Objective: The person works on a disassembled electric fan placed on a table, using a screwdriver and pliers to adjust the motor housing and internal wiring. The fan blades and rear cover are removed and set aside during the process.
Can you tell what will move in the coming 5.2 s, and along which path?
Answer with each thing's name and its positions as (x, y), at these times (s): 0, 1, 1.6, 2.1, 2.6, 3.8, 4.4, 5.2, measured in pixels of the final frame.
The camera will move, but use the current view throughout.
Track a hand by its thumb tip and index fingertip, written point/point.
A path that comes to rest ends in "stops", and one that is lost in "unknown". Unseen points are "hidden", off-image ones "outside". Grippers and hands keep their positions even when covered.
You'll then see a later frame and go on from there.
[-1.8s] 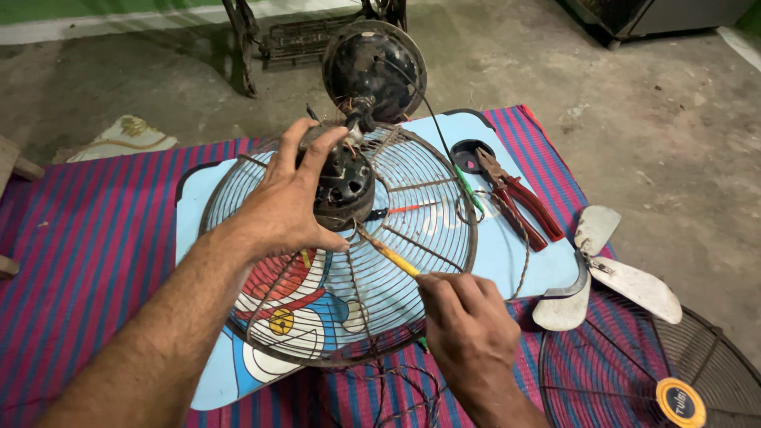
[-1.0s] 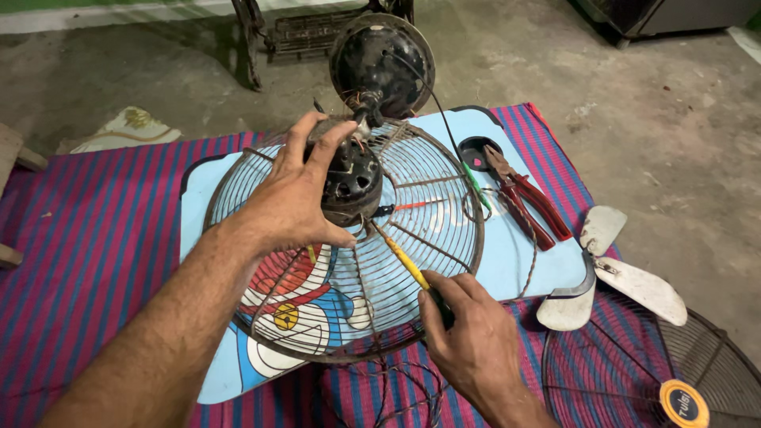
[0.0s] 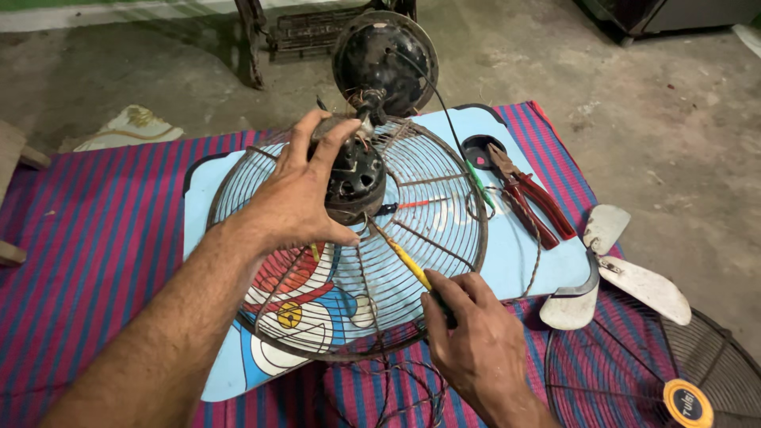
right hand: (427, 303)/(430, 270) (431, 296)/(440, 269) (432, 295)/(435, 269) (432, 295)/(443, 271) (432, 292)/(443, 266) (435, 297)/(434, 280) (436, 299)/(442, 277) (439, 302)/(447, 283)

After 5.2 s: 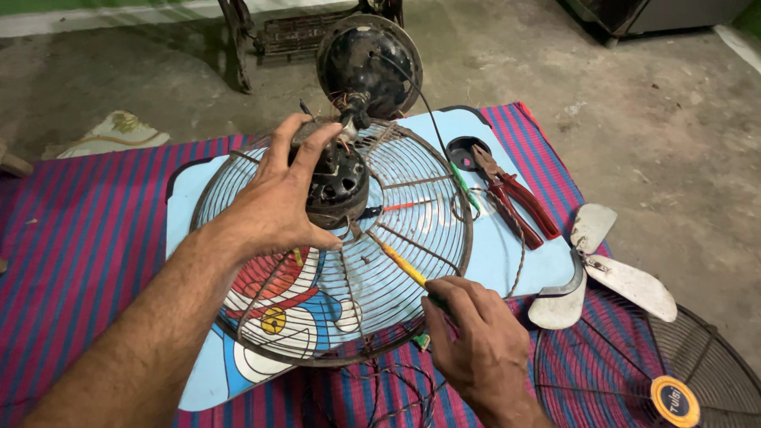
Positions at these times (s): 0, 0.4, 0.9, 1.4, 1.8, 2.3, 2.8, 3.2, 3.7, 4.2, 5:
yellow screwdriver with green handle: (421, 281) (468, 256) (497, 241) (490, 206) (486, 210) (487, 219) stops
right hand: (426, 304)/(434, 285) (469, 278)/(482, 263) (501, 270)/(507, 245) (494, 231)/(497, 211) (485, 230)/(493, 215) (376, 261)/(378, 235) (369, 263)/(372, 252) (410, 240)/(417, 233) (485, 220)/(491, 205) (496, 213)/(498, 199) (502, 211)/(495, 200)

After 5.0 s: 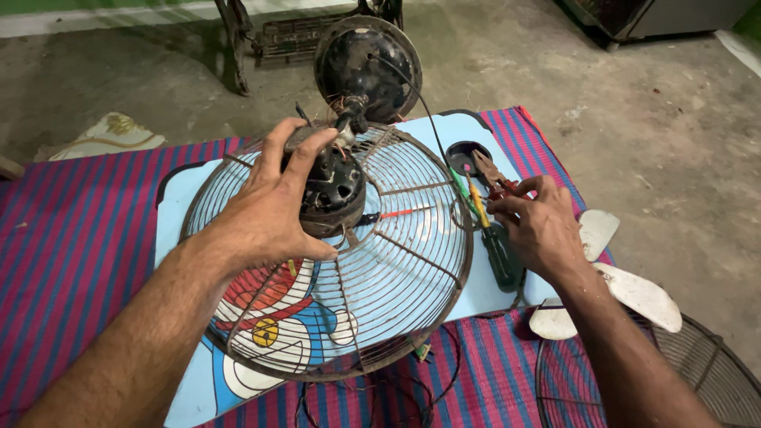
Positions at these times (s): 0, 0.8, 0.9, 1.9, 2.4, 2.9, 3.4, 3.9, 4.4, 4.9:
left hand: (329, 266)/(335, 130) (329, 266)/(335, 131) (329, 266)/(335, 130) (330, 265)/(334, 131) (331, 265)/(334, 130) (325, 265)/(333, 129) (331, 260)/(334, 130) (330, 201)/(332, 129) (328, 175)/(317, 120) (341, 177)/(316, 125)
right hand: (500, 218)/(493, 207) (499, 220)/(494, 207) (499, 221)/(496, 209) (497, 217)/(494, 207) (495, 218)/(492, 207) (497, 225)/(486, 209) (491, 212)/(489, 200) (395, 268)/(402, 238) (404, 274)/(413, 242) (393, 300)/(412, 237)

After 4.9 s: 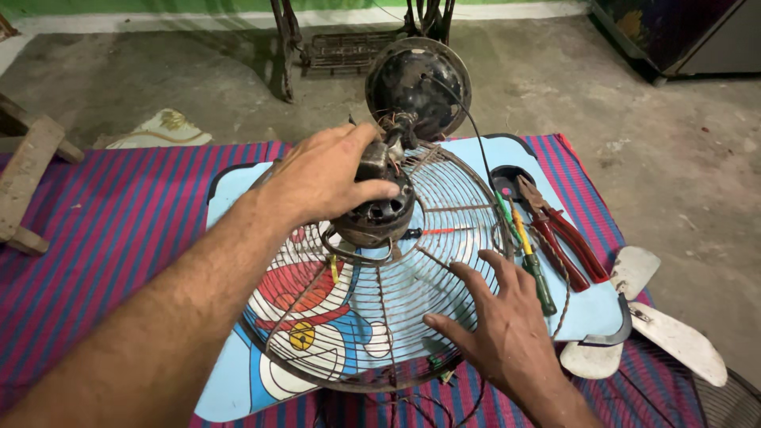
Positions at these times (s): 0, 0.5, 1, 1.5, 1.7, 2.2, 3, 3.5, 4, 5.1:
left hand: (392, 193)/(372, 139) (394, 189)/(376, 140) (394, 192)/(374, 144) (393, 193)/(374, 146) (391, 194)/(372, 152) (389, 196)/(365, 154) (388, 194)/(363, 153) (390, 195)/(364, 148) (388, 167)/(365, 152) (383, 165)/(361, 150)
right hand: (432, 322)/(455, 259) (446, 310)/(472, 260) (457, 300)/(481, 264) (461, 299)/(482, 266) (464, 297)/(482, 267) (466, 299)/(480, 267) (481, 320)/(510, 288) (543, 296)/(556, 281) (510, 236)/(520, 224) (555, 192)/(571, 182)

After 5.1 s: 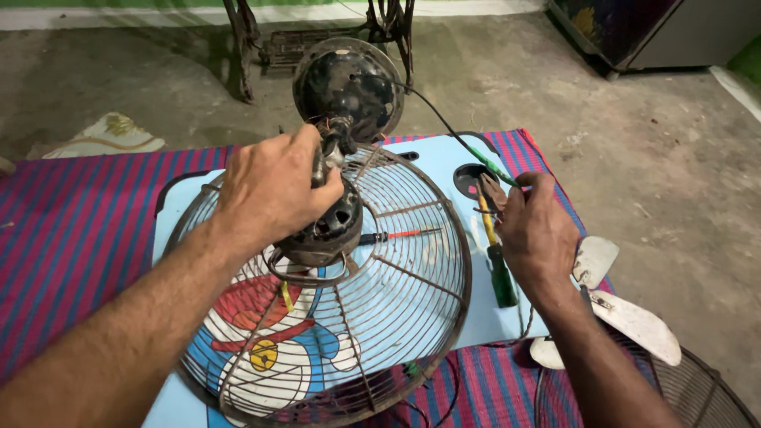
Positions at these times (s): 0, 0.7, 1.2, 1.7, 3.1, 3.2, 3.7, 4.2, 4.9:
yellow screwdriver with green handle: (493, 246) (493, 246) (514, 270) (507, 278) (470, 247) stops
left hand: (334, 173)/(310, 157) (342, 182)/(313, 156) (338, 188)/(316, 156) (340, 191)/(313, 160) (293, 99)/(263, 119) (276, 102)/(257, 120) (306, 144)/(272, 146) (317, 154)/(279, 153) (312, 141)/(273, 151)
right hand: (513, 193)/(529, 182) (496, 255)/(510, 242) (504, 284)/(520, 256) (502, 293)/(516, 266) (430, 364)/(466, 356) (426, 368)/(467, 356) (415, 378)/(468, 342) (422, 376)/(478, 332) (440, 363)/(492, 322)

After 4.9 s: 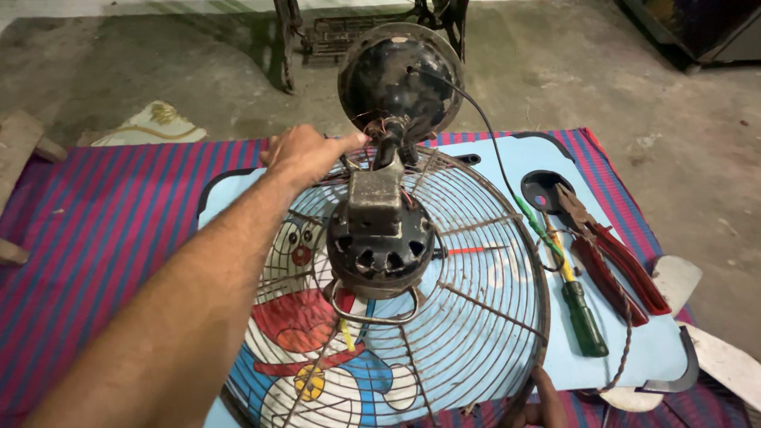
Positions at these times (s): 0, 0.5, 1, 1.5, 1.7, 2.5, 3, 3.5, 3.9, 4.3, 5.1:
black table fan with wire guard and cord: (380, 245) (368, 248) (348, 237) (332, 241) (336, 243) (353, 234) (366, 231) (366, 227) (363, 226) (365, 221) (353, 225)
left hand: (362, 143)/(318, 152) (337, 144)/(305, 164) (291, 138)/(268, 162) (238, 161)/(211, 195) (231, 170)/(210, 205) (222, 192)/(210, 224) (226, 196)/(221, 225) (227, 199)/(220, 226) (222, 199)/(215, 228) (225, 197)/(214, 227) (255, 246)/(202, 230)
right hand: (495, 394)/(557, 353) (500, 384)/(555, 341) (503, 393)/(541, 328) (508, 342)/(529, 275) (505, 322)/(528, 252) (501, 270)/(512, 216) (508, 257)/(515, 203) (504, 253)/(515, 205) (506, 243)/(503, 197) (502, 253)/(508, 206) (560, 279)/(571, 245)

